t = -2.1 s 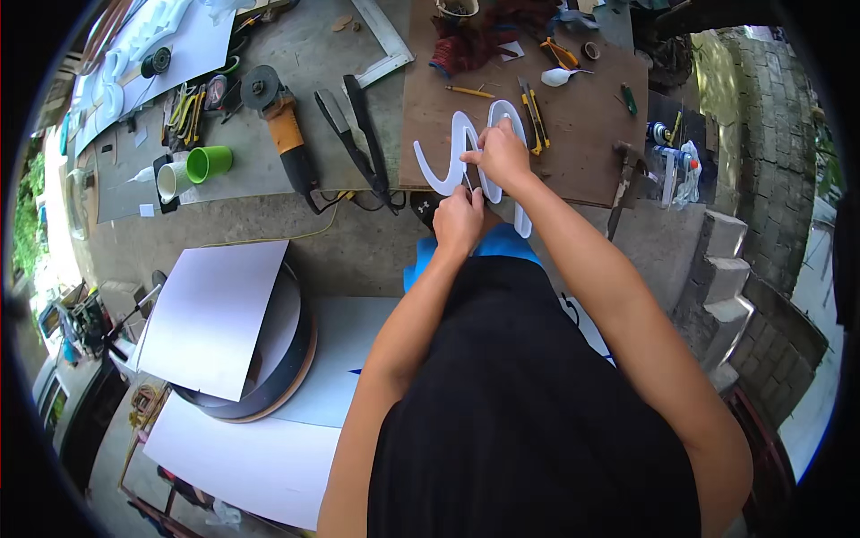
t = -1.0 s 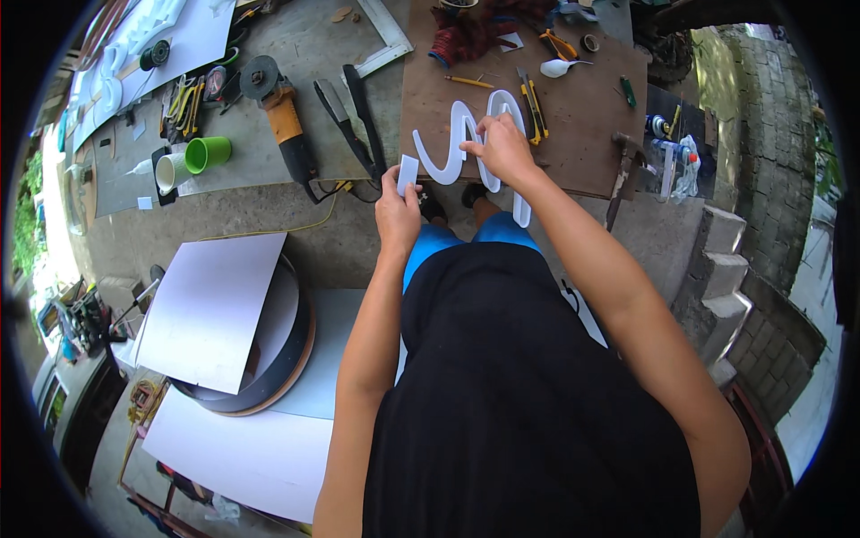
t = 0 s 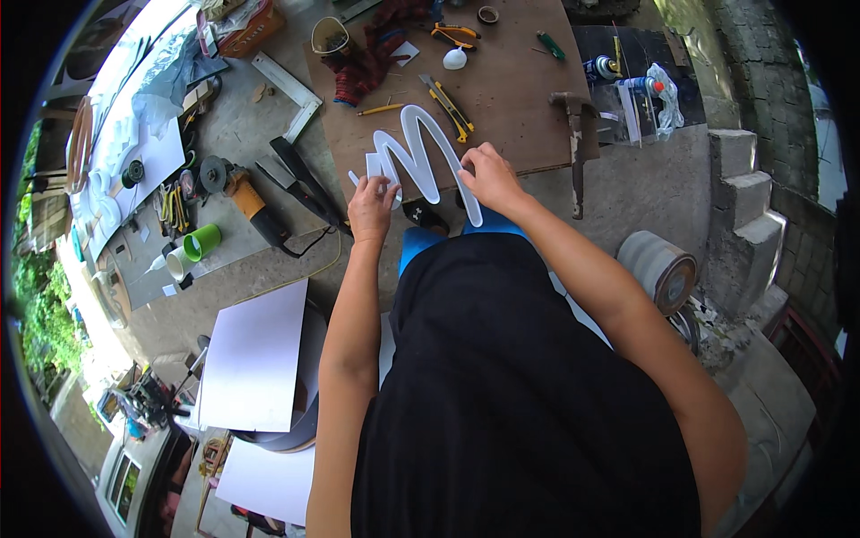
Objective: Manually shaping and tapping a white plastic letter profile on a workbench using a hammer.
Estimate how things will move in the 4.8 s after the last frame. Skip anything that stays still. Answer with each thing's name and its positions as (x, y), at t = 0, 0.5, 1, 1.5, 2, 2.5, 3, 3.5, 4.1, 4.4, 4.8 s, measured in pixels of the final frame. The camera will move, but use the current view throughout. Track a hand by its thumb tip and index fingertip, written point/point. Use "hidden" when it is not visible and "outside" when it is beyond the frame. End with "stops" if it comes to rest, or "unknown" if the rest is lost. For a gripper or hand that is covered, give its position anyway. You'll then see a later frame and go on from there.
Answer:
white plastic letter M profile: (417, 161) (412, 167) (419, 166) (431, 160) (556, 109) (532, 95) (501, 92) (495, 94) stops
small white rectangular plastic piece: (374, 164) (332, 168) (333, 140) stops
small white glue bottle: (454, 59) (454, 59) (454, 59) (454, 59) (454, 59) (445, 72) (407, 64) (412, 58) stops
left hand: (395, 185)/(385, 184) (344, 184)/(345, 173) (337, 165)/(320, 153) (381, 204)/(359, 193) (450, 107)/(442, 79) (444, 85)/(441, 60) (404, 81)/(395, 63) (408, 125)/(396, 103) (459, 121)/(450, 119) (473, 114)/(462, 108) (460, 93)/(451, 87)
right hand: (460, 173)/(466, 165) (462, 174)/(472, 166) (460, 179)/(470, 169) (478, 177)/(483, 169) (577, 158)/(582, 160) (558, 136)/(565, 138) (523, 131)/(532, 132) (514, 133)/(524, 133) (510, 134)/(520, 137) (510, 131)/(520, 138) (511, 125)/(523, 134)

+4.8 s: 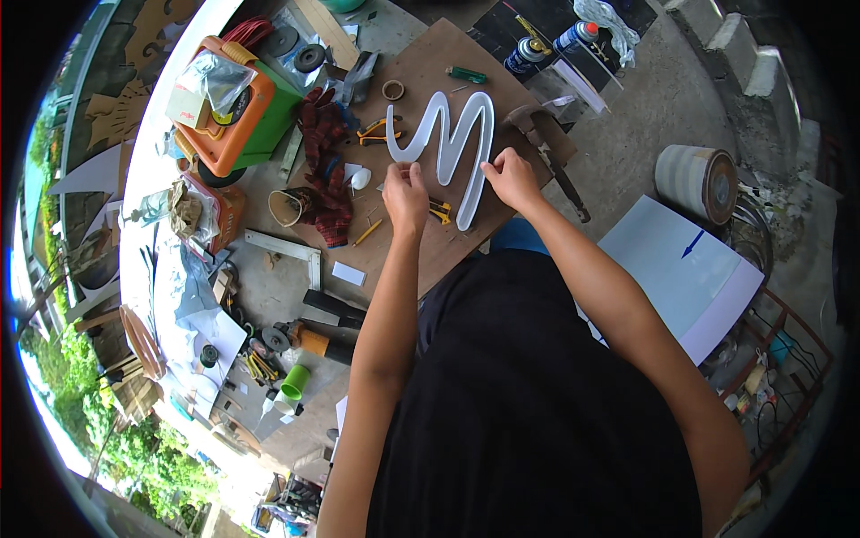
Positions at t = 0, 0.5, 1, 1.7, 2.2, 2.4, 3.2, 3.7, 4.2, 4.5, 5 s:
orange-handled pliers: (376, 132) (370, 128) (351, 105) stops
left hand: (421, 168)/(411, 164) (377, 136)/(367, 128) (385, 126)/(360, 112) (436, 172)/(432, 172) (424, 191)/(418, 189) (450, 217)/(440, 214) (451, 222)/(446, 221) (456, 222)/(448, 222) (453, 226)/(444, 224) (444, 215)/(434, 213) (427, 171)/(418, 167)
right hand: (482, 165)/(497, 165) (482, 168)/(496, 164) (481, 176)/(493, 168) (492, 108)/(483, 95) (498, 108)/(493, 91) (497, 114)/(494, 98) (472, 197)/(481, 193) (483, 183)/(491, 177) (488, 104)/(484, 89) (488, 113)/(482, 96) (492, 115)/(487, 97)

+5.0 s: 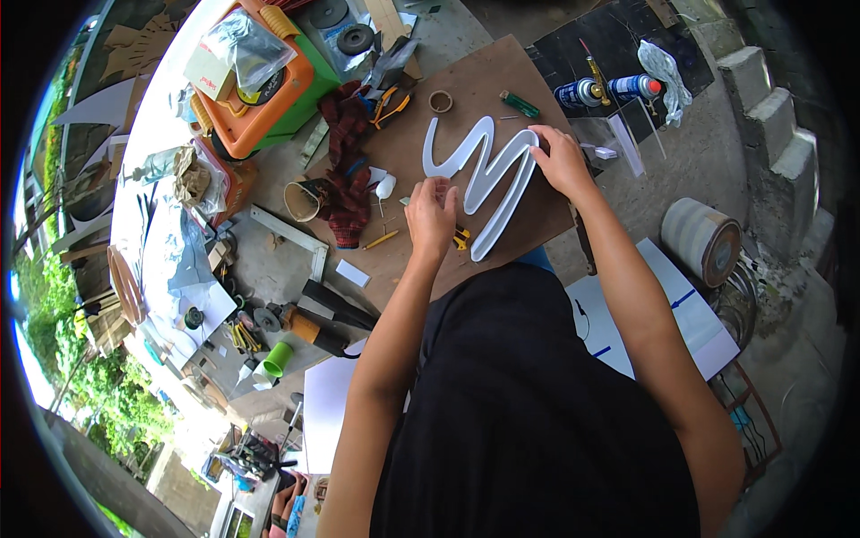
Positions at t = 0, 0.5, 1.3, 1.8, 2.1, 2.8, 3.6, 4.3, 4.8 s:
claw hammer: (585, 235) (585, 235) (585, 235) (585, 235) (581, 202) (578, 202) (594, 192) (586, 149) (571, 137)
thin metal nail: (508, 117) (508, 117) (508, 117) (508, 117) (508, 117) (508, 118) (493, 103) hidden hidden
left hand: (454, 190)/(445, 183) (458, 185)/(448, 178) (461, 163)/(455, 159) (405, 112)/(402, 109) (396, 117)/(394, 116) (492, 123)/(492, 114) (487, 110)/(487, 100) (481, 116)/(483, 112) (482, 118)/(482, 113)
right hand: (533, 148)/(532, 128) (534, 150)/(532, 130) (535, 143)/(538, 128) (569, 158)/(571, 144) (575, 196)/(580, 188) (560, 212)/(574, 196) (577, 212)/(590, 203) (567, 172)/(582, 154) (553, 160)/(564, 138)

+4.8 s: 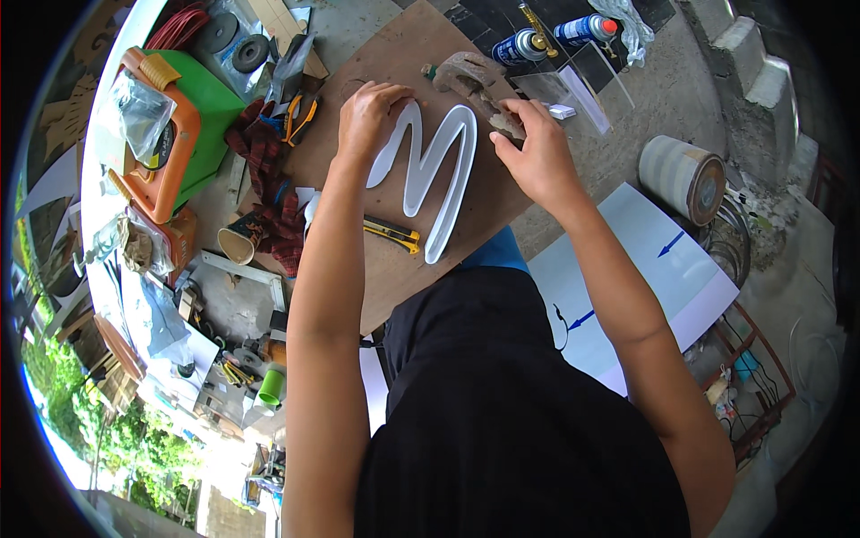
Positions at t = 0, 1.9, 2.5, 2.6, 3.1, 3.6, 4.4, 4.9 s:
claw hammer: (503, 116) (453, 130) (460, 126) (456, 129) (447, 134) (485, 133) (539, 166) (505, 125)
right hand: (497, 134)/(506, 105) (477, 144)/(469, 108) (484, 141)/(481, 104) (482, 143)/(477, 107) (477, 149)/(467, 111) (497, 151)/(498, 117) (529, 172)/(543, 150) (504, 143)/(512, 111)

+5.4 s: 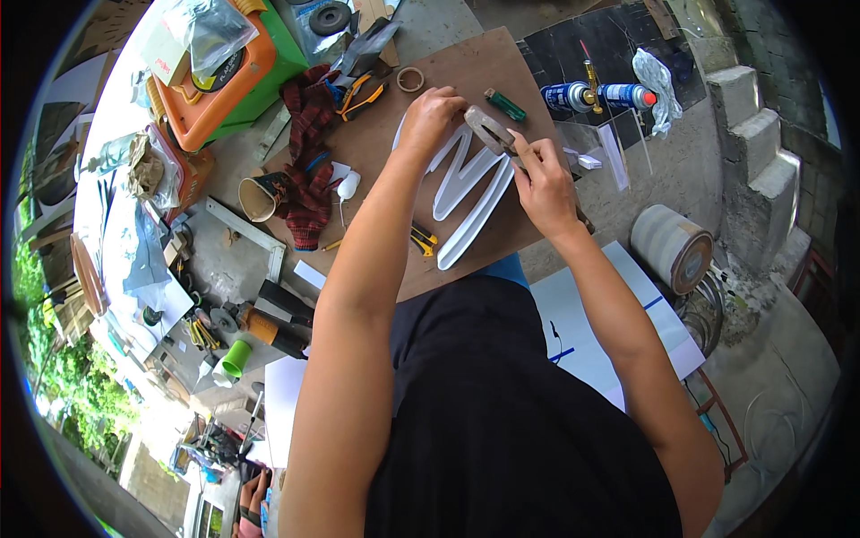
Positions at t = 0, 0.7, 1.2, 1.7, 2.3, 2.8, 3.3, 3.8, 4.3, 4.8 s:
claw hammer: (512, 149) (563, 211) (552, 193) (559, 184) (558, 195) (547, 200) stops
yellow pencil: (332, 245) (332, 245) (332, 245) (332, 245) (359, 220) (342, 232) (344, 239) stops
left hand: (460, 115)/(465, 106) (434, 151)/(421, 140) (401, 276)/(392, 271) (347, 272)/(344, 269) (361, 211)/(350, 210) (349, 226)/(342, 221) (437, 201)/(439, 196) (466, 129)/(473, 124) (459, 124)/(465, 121) (461, 127)/(468, 127)
right hand: (517, 167)/(512, 130) (550, 216)/(564, 199) (543, 194)/(557, 182) (553, 183)/(570, 172) (562, 230)/(571, 224) (550, 213)/(557, 206) (549, 211)/(556, 205) (546, 209)/(555, 199) (540, 208)/(554, 193) (537, 211)/(554, 196)

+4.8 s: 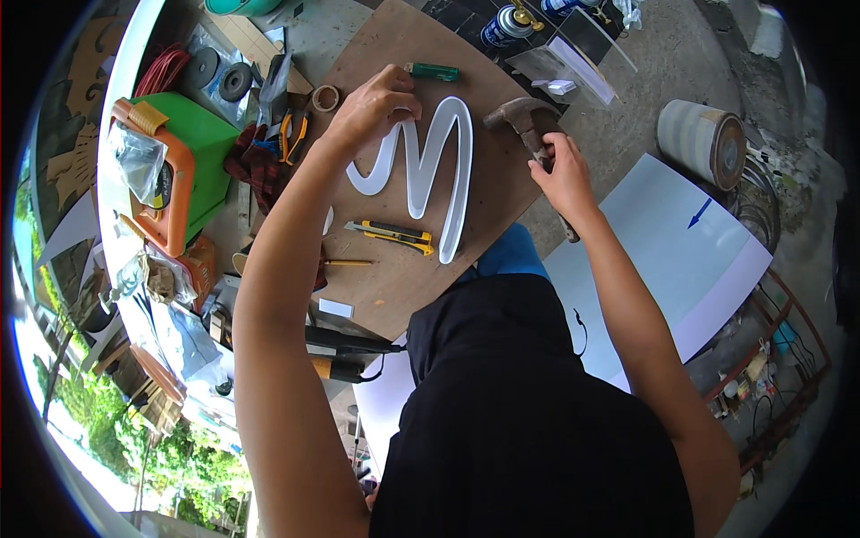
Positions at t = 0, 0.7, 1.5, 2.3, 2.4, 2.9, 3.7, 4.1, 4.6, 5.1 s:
claw hammer: (543, 152) (556, 150) (547, 135) (527, 126) (527, 126) (530, 125) (532, 129) (531, 131) (522, 125) (496, 126)
left hand: (410, 114)/(416, 111) (413, 104)/(417, 100) (406, 104)/(414, 98) (408, 106)/(414, 100) (409, 107)/(415, 101) (387, 97)/(389, 90) (389, 113)/(389, 109) (391, 113)/(389, 108) stops
right hand: (533, 163)/(545, 140) (542, 164)/(553, 148) (533, 154)/(544, 130) (511, 145)/(519, 112) (511, 146)/(518, 113) (514, 144)/(523, 111) (519, 147)/(526, 116) (518, 147)/(526, 115) (508, 143)/(517, 110) (485, 143)/(486, 106)

